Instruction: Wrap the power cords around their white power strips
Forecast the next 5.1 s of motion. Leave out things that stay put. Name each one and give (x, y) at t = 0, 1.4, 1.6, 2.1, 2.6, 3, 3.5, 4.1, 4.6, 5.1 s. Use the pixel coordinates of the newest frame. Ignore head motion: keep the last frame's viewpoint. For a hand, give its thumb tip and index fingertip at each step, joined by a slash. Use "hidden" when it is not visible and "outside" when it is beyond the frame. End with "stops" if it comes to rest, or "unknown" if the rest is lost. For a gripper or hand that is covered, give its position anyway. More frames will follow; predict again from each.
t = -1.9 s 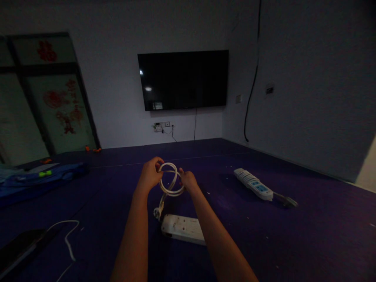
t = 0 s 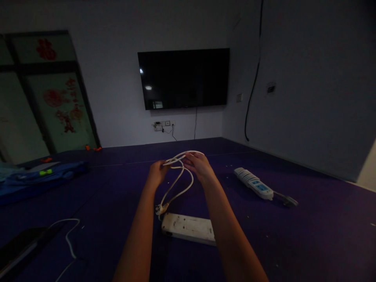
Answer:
left hand: (171, 165)/(171, 167) (146, 159)/(144, 160) (145, 158)/(145, 159) (139, 158)/(140, 162) (127, 155)/(131, 160) (122, 155)/(127, 160) (131, 150)/(133, 156) (149, 147)/(151, 152) (157, 147)/(159, 153) (162, 150)/(166, 146)
right hand: (184, 154)/(186, 154) (180, 156)/(175, 159) (191, 150)/(186, 152) (215, 152)/(211, 153) (220, 157)/(217, 157) (216, 163)/(214, 163) (214, 173)/(212, 172) (199, 173)/(195, 172) (181, 172)/(176, 171) (183, 167)/(181, 166)

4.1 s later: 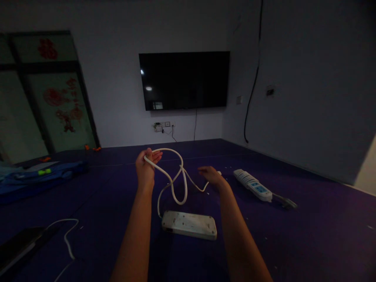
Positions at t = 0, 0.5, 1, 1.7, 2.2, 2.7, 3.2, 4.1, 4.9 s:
white power strip with white cord: (189, 224) (190, 225) (190, 224) (189, 225) (189, 225) (189, 225) (191, 226) (198, 222) (156, 179)
left hand: (151, 148)/(153, 152) (158, 147)/(160, 153) (164, 150)/(167, 147) (187, 167)/(179, 170) (156, 157)/(153, 171) (164, 158)/(150, 157) (169, 155)/(155, 154) (190, 194)/(183, 190) (159, 162)/(155, 161)
right hand: (199, 174)/(195, 173) (182, 173)/(177, 171) (184, 167)/(182, 167) (213, 151)/(210, 154) unknown

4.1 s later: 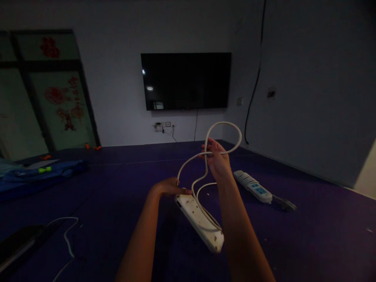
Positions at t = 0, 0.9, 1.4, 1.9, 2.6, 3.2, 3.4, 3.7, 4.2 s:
white power strip with white cord: (199, 221) (157, 178) (117, 170) (117, 171) (139, 164) (165, 159) (170, 159) (180, 159) (178, 166)
left hand: (190, 194)/(183, 189) (160, 162)/(156, 160) (107, 154)/(100, 156) (110, 153)/(102, 155) (142, 152)/(135, 149) (173, 159)/(167, 152) (177, 160)/(171, 153) (185, 162)/(178, 157) (180, 177)/(175, 157)
right hand: (213, 142)/(206, 139) (221, 144)/(224, 137) (202, 162)/(202, 162) (202, 175)/(202, 170) (215, 184)/(204, 175) (182, 156)/(179, 152) (178, 157)/(180, 149) (180, 156)/(182, 156) (190, 150)/(188, 152)

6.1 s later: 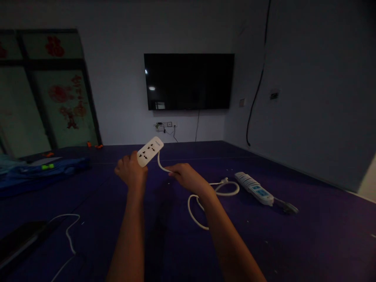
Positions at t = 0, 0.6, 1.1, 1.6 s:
white power strip with white cord: (146, 154) (171, 171) (182, 173) (182, 169)
left hand: (144, 164)/(138, 154) (154, 172)/(167, 162) (164, 178)/(175, 164) (166, 177)/(174, 160)
right hand: (169, 174)/(159, 173) (184, 158)/(179, 158) (194, 153)/(190, 154) (190, 153)/(187, 154)

